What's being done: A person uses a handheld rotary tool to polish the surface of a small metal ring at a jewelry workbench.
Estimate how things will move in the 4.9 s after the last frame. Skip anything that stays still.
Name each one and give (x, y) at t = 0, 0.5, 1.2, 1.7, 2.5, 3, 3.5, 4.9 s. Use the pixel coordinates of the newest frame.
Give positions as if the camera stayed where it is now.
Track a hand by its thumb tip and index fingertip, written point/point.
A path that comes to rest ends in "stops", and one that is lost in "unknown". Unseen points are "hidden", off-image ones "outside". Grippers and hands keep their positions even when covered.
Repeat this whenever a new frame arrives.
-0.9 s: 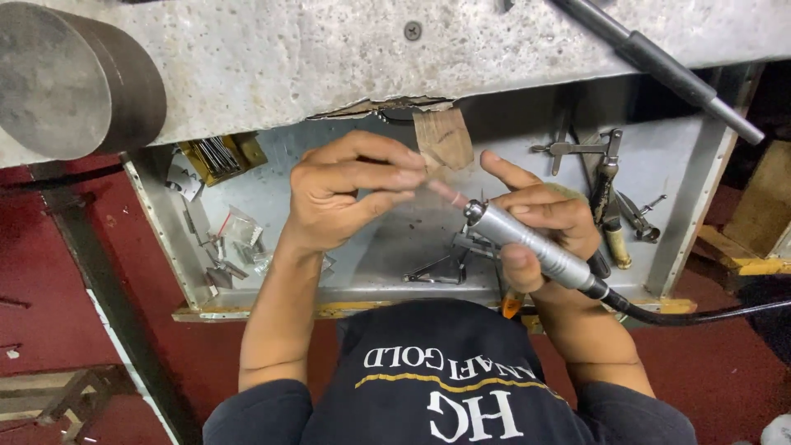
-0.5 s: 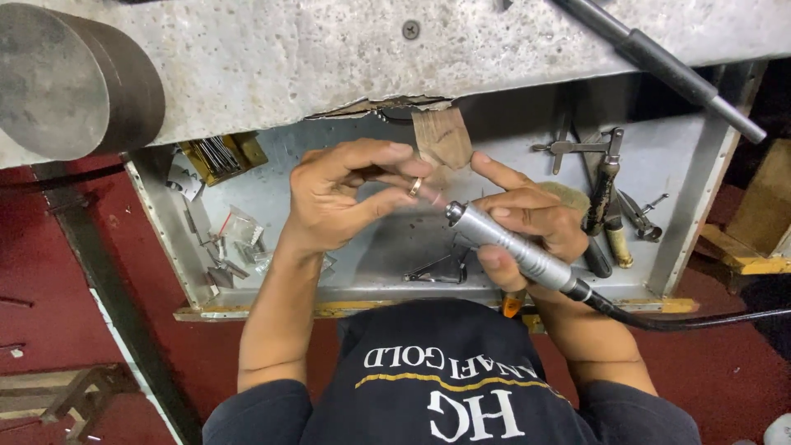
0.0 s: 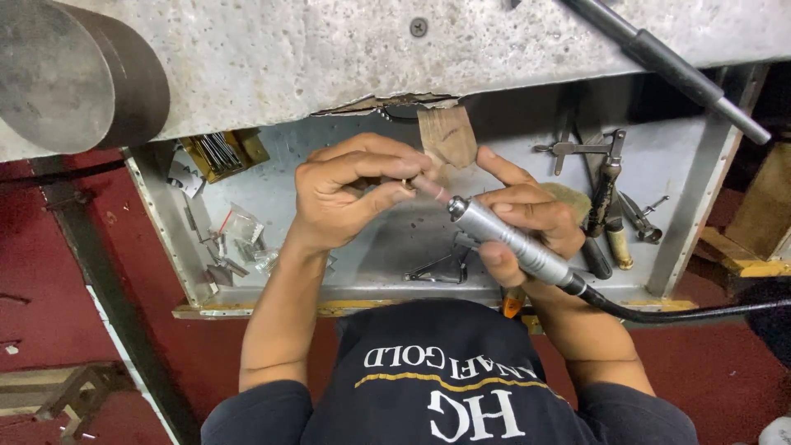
left hand: (420, 190)/(421, 169) (416, 185)/(420, 164) (416, 184)/(420, 158) (412, 181)/(421, 154) (410, 177)/(416, 156) (411, 182)/(417, 155) (413, 184)/(425, 158) (420, 191)/(427, 168)
right hand: (486, 243)/(500, 216) (504, 249)/(512, 216) (501, 237)/(510, 208) (481, 239)/(496, 213) (493, 237)/(511, 209) (477, 250)/(497, 224) (498, 235)/(512, 211) (486, 240)/(502, 217)

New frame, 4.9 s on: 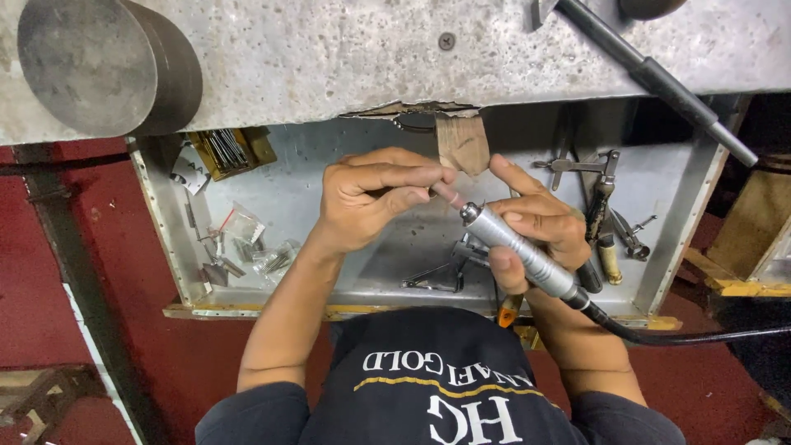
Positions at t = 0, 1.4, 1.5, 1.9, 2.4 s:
left hand: (434, 197)/(442, 175) (428, 188)/(432, 161) stops

